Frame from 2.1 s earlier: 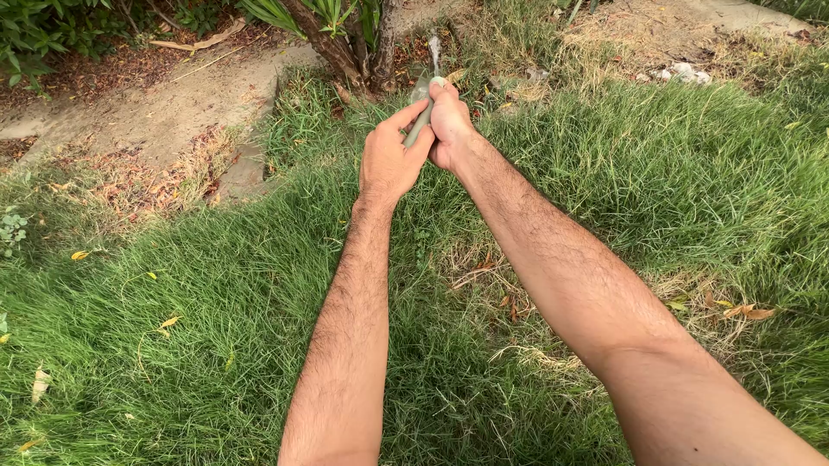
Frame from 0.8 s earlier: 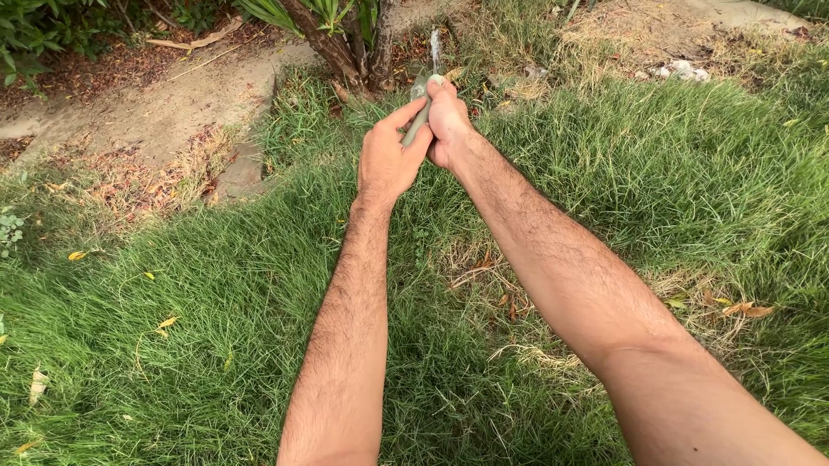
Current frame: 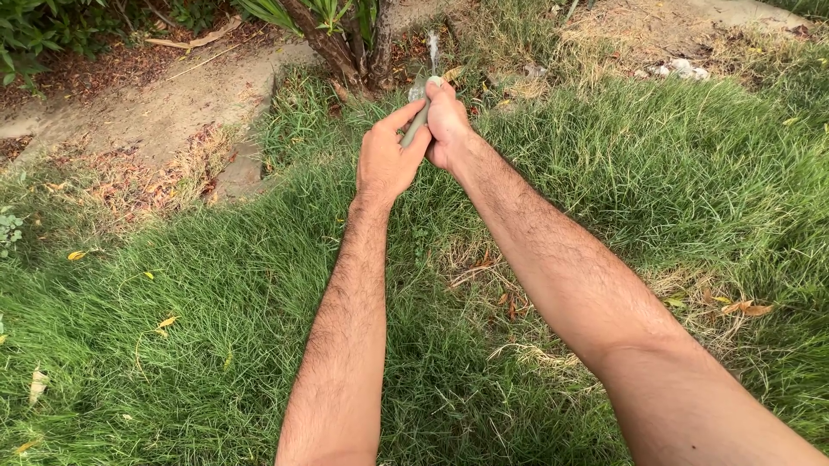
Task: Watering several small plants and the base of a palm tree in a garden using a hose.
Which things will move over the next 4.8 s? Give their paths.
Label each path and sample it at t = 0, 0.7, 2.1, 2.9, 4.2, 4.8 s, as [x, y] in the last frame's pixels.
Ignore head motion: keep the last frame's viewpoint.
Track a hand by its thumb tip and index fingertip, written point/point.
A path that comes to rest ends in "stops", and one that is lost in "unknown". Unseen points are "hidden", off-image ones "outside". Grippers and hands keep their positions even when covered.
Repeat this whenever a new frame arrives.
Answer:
pale green garden hose: [414, 128] [416, 129] [418, 132] [417, 134] [443, 144] [440, 145]
left hand: [428, 129]/[421, 101] [429, 130]/[423, 102] [433, 132]/[425, 106] [432, 135]/[424, 109] [457, 144]/[440, 120] [455, 146]/[436, 120]
right hand: [434, 83]/[425, 82] [435, 83]/[427, 82] [435, 89]/[419, 101] [433, 92]/[417, 106] [429, 119]/[427, 127] [422, 119]/[411, 127]

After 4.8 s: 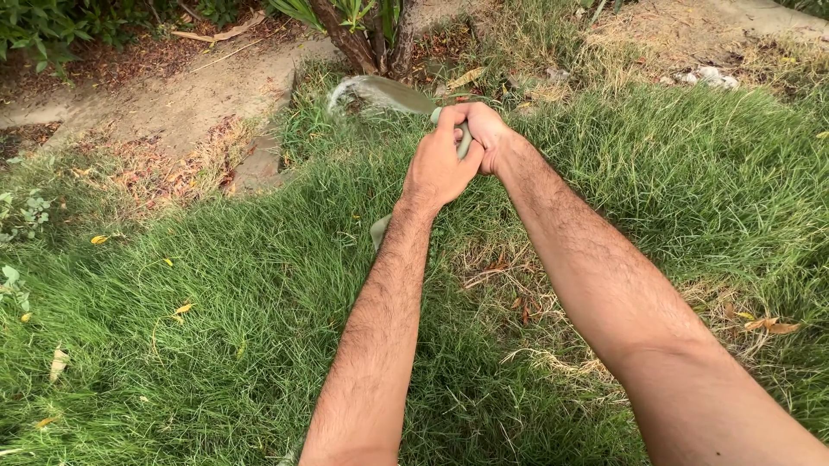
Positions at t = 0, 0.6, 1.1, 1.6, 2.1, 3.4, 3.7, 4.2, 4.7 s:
right hand: [447, 114]/[435, 121] [462, 108]/[451, 114] stops

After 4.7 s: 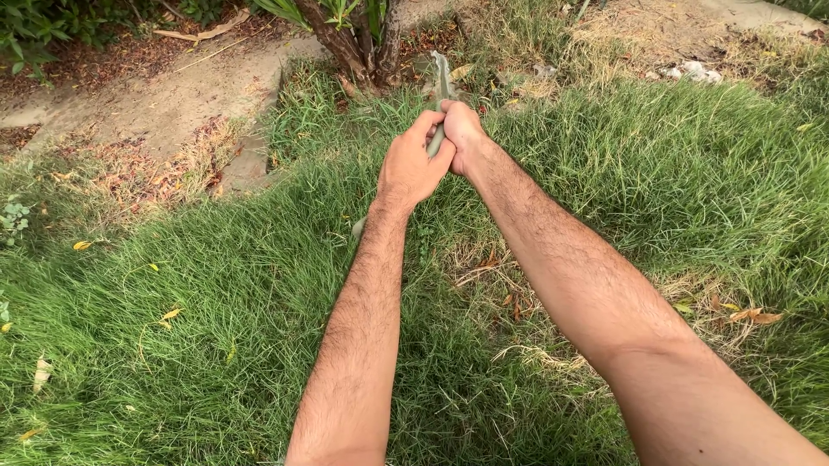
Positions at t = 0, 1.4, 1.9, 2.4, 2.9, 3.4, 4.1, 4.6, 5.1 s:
pale green garden hose: [437, 140] [436, 140] [438, 139] [440, 139] [441, 137] [468, 153] [514, 193] [516, 197] [511, 214]
left hand: [451, 142]/[445, 120] [449, 142]/[444, 121] [451, 142]/[444, 121] [453, 142]/[447, 121] [455, 139]/[447, 117] [478, 155]/[473, 129] [496, 218]/[487, 250] [501, 219]/[478, 250] [494, 233]/[458, 266]
right hand: [447, 104]/[433, 113] [444, 103]/[432, 114] [446, 103]/[434, 114] [448, 103]/[436, 110] [450, 98]/[437, 110] [470, 112]/[457, 118] [523, 132]/[505, 138] [529, 122]/[510, 130] [528, 141]/[515, 150]

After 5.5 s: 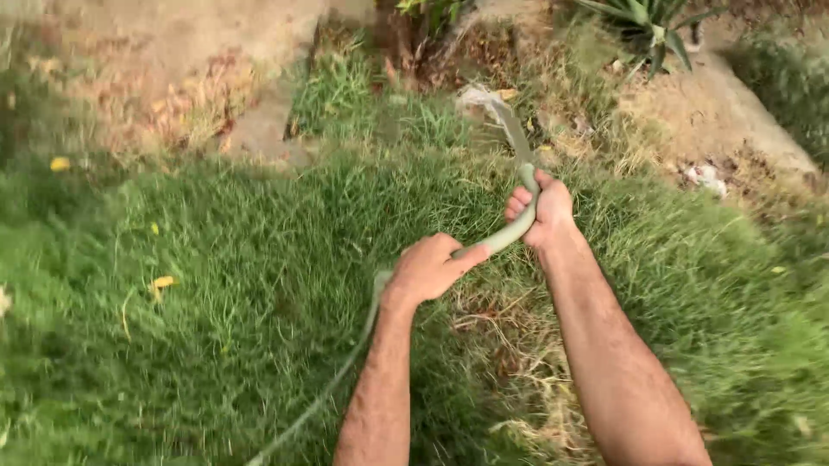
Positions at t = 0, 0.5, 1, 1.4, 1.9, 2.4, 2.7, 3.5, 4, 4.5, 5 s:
pale green garden hose: [503, 238] [474, 262] [464, 272] [465, 286] [527, 325] [567, 327] [554, 321] [561, 336] [536, 317] [459, 370] [445, 360]
left hand: [487, 256]/[451, 278] [462, 289]/[437, 317] [457, 293]/[429, 325] [454, 312]/[434, 344] [527, 346]/[501, 393] [564, 345]/[557, 382] [571, 338]/[576, 386] [576, 339]/[586, 384] [545, 276]/[575, 313] [495, 251]/[514, 285] [481, 250]/[499, 278]
right hand: [540, 176]/[523, 179] [485, 186]/[477, 198] [470, 200]/[452, 208] [475, 216]/[461, 221] [527, 237]/[511, 247] [565, 254]/[541, 253] [547, 281]/[530, 274] [547, 278]/[529, 272] [513, 234]/[498, 235] [490, 209]/[480, 217] [471, 208]/[465, 212]

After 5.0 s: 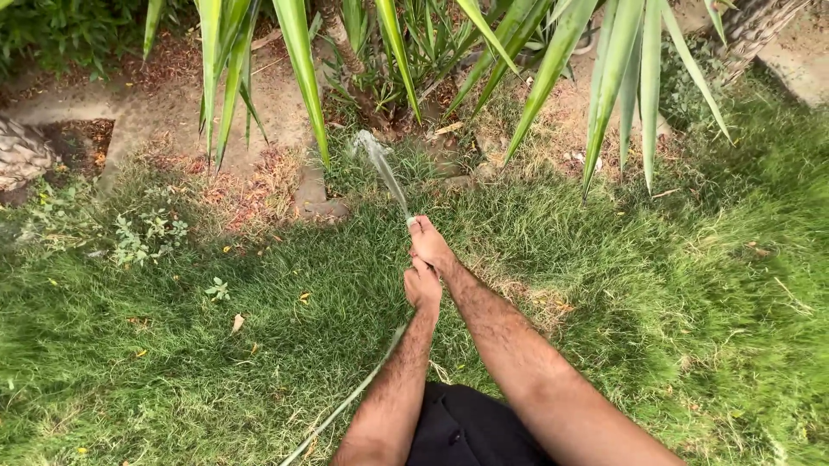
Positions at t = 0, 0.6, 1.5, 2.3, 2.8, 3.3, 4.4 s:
pale green garden hose: [396, 337] [392, 342] [393, 345] [394, 348] [347, 412] [362, 420] [399, 359]
left hand: [417, 255]/[438, 273] [417, 256]/[436, 276] [416, 260]/[434, 281] [415, 263]/[436, 284] [417, 252]/[436, 277] [419, 238]/[441, 264] [421, 264]/[433, 284]
right hand: [411, 222]/[410, 223] [410, 224]/[411, 226] [411, 228]/[411, 229] [409, 234]/[409, 232] [410, 230]/[407, 228] [418, 217]/[415, 220] [414, 245]/[410, 248]

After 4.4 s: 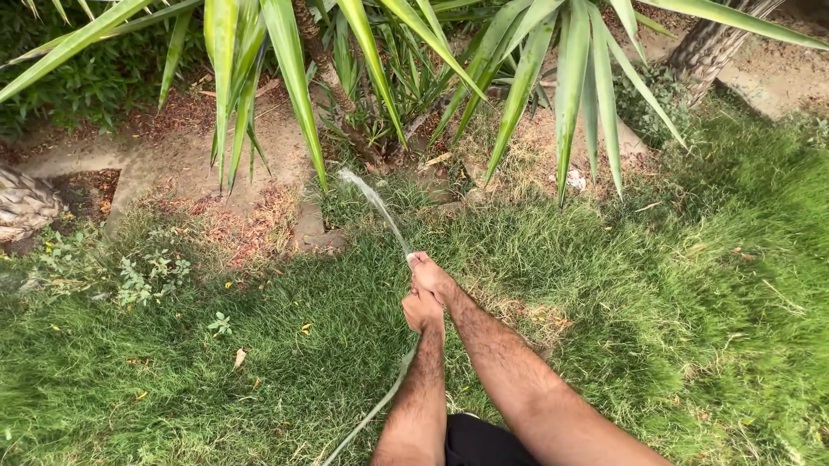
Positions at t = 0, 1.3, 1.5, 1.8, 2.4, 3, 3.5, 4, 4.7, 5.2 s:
right hand: [410, 259]/[407, 262] [434, 258]/[431, 261] [433, 254]/[429, 257] [432, 251]/[428, 254] [432, 260]/[428, 262] stops

